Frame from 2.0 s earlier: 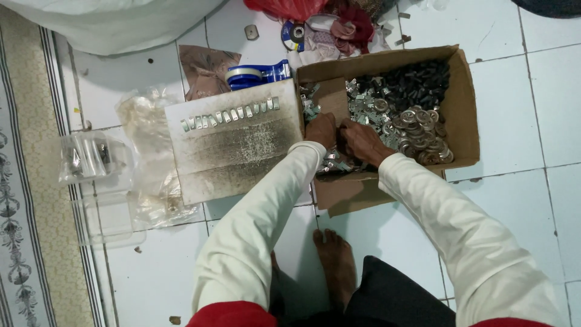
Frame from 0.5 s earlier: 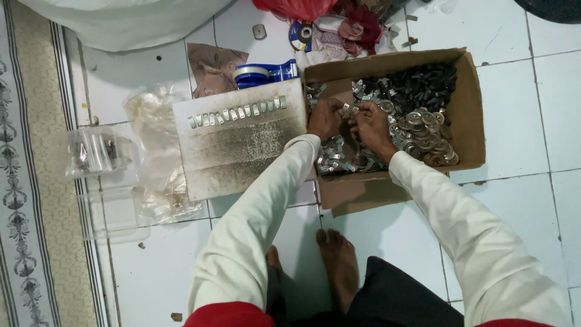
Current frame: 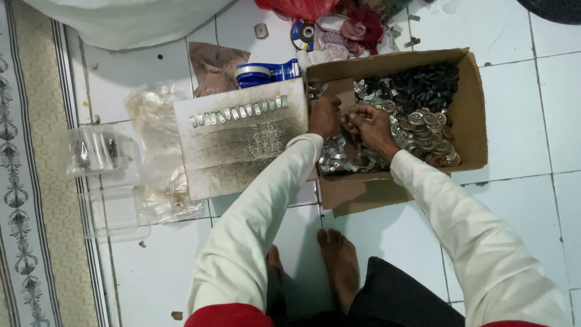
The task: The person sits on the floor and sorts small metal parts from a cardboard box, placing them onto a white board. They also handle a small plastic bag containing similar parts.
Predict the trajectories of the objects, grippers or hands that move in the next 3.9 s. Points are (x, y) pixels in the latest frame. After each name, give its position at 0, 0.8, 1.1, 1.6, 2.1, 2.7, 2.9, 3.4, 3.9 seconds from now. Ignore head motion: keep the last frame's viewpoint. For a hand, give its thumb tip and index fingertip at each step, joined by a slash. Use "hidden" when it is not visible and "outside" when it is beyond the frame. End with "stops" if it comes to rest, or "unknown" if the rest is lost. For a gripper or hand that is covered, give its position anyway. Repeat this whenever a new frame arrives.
small silver metal clip: (346, 109) (344, 114) (345, 112) (349, 103) (346, 104) (214, 130) (199, 134) (199, 131) (195, 136)
small silver metal clip: (348, 116) (350, 115) (356, 109) (354, 107) (353, 105) (249, 131) (213, 134) (202, 134) (201, 135)
left hand: (340, 111)/(340, 101) (343, 107)/(345, 96) (339, 108)/(343, 98) (346, 109)/(348, 100) (345, 100)/(346, 97) (216, 133)/(216, 131) (200, 138)/(198, 135) (197, 134)/(196, 133) (297, 121)/(299, 114)
right hand: (351, 115)/(353, 110) (349, 115)/(349, 118) (351, 111)/(350, 113) (350, 107)/(350, 108) (352, 106)/(353, 108) (242, 139)/(243, 139) (210, 142)/(212, 141) (200, 139)/(203, 138) (326, 102)/(325, 98)

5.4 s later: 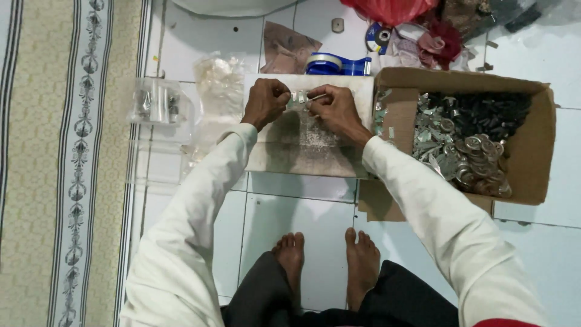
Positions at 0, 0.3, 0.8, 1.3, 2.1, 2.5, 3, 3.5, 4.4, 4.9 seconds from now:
small silver metal clip: (292, 95) (277, 107) (275, 105) (275, 108) (275, 113) stops
small silver metal clip: (309, 102) (280, 108) (279, 106) (280, 108) stops
small silver metal clip: hidden hidden hidden hidden hidden hidden hidden (400, 98) (294, 105) (296, 112)
small silver metal clip: hidden hidden hidden hidden hidden hidden hidden (416, 107) (299, 107) (300, 102)
left hand: (287, 94)/(289, 93) (273, 105)/(276, 103) (274, 107)/(274, 104) (286, 97)/(288, 92) (387, 127)/(385, 133) (384, 125)/(384, 126) (383, 126)/(380, 128) (401, 104)/(405, 101) (293, 109)/(293, 100) (290, 107)/(290, 101)
right hand: (308, 105)/(308, 96) (278, 113)/(277, 104) (277, 110)/(274, 103) (330, 86)/(329, 80) (418, 132)/(420, 125) (409, 130)/(412, 125) (410, 133)/(413, 126) (417, 111)/(418, 99) (299, 111)/(296, 102) (302, 106)/(300, 96)

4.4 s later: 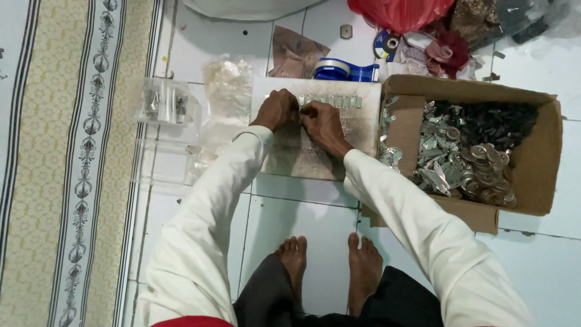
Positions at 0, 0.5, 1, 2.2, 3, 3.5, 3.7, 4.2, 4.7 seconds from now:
left hand: (296, 115)/(296, 106) (293, 112)/(293, 107) (381, 127)/(388, 126) (403, 139)/(396, 139) (402, 138)/(399, 142) (404, 142)/(400, 144) (401, 139)/(400, 148) (400, 144)/(397, 142) (417, 121)/(419, 120)
right hand: (301, 117)/(299, 109) (304, 112)/(303, 103) (399, 127)/(407, 118) (422, 141)/(424, 132) (415, 139)/(426, 135) (418, 136)/(420, 133) (421, 138)/(423, 135) (420, 138)/(421, 137) (435, 117)/(442, 110)

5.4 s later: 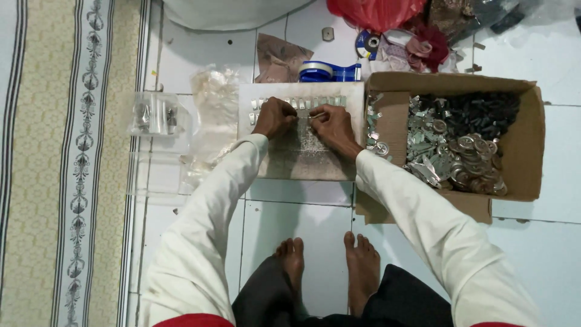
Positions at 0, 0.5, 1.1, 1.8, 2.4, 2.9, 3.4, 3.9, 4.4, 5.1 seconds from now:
small silver metal clip: (311, 116) (301, 113) (296, 124) stops
small silver metal clip: hidden hidden hidden hidden hidden hidden hidden (396, 147) (304, 121) (303, 120)
small silver metal clip: hidden hidden hidden hidden hidden hidden (400, 136) (409, 101) (319, 118) (323, 108)
left hand: (293, 118)/(299, 112) (294, 118)/(297, 114) (386, 135)/(386, 135) (383, 134)/(382, 138) (388, 150)/(384, 153) (384, 152)/(382, 150) (390, 158)/(387, 161) (406, 150)/(404, 147) (302, 121)/(302, 116) (302, 118)/(300, 115)
right hand: (314, 122)/(309, 115) (300, 118)/(299, 109) (398, 136)/(400, 130) (400, 148)/(404, 142) (408, 134)/(408, 132) (404, 134)/(407, 132) (403, 133)/(407, 131) (413, 101)/(417, 98) (322, 117)/(320, 111) (325, 110)/(321, 103)

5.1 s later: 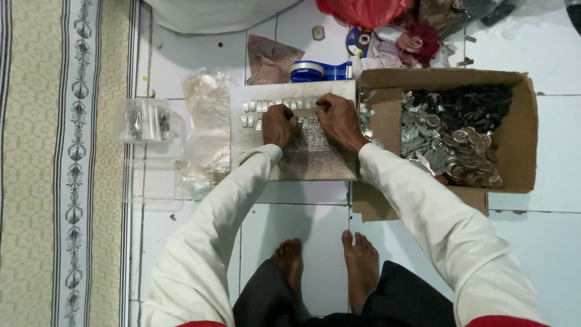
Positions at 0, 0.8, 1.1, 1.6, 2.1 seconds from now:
small silver metal clip: (318, 108) (301, 125) stops
left hand: (297, 119)/(295, 116) (372, 141)/(370, 144) (383, 135)/(381, 142) (388, 136)/(385, 142) (381, 130)/(379, 134)
right hand: (320, 111)/(315, 103) (391, 144)/(392, 153) (397, 149)/(400, 153) (393, 160)/(395, 158) (380, 156)/(390, 158)

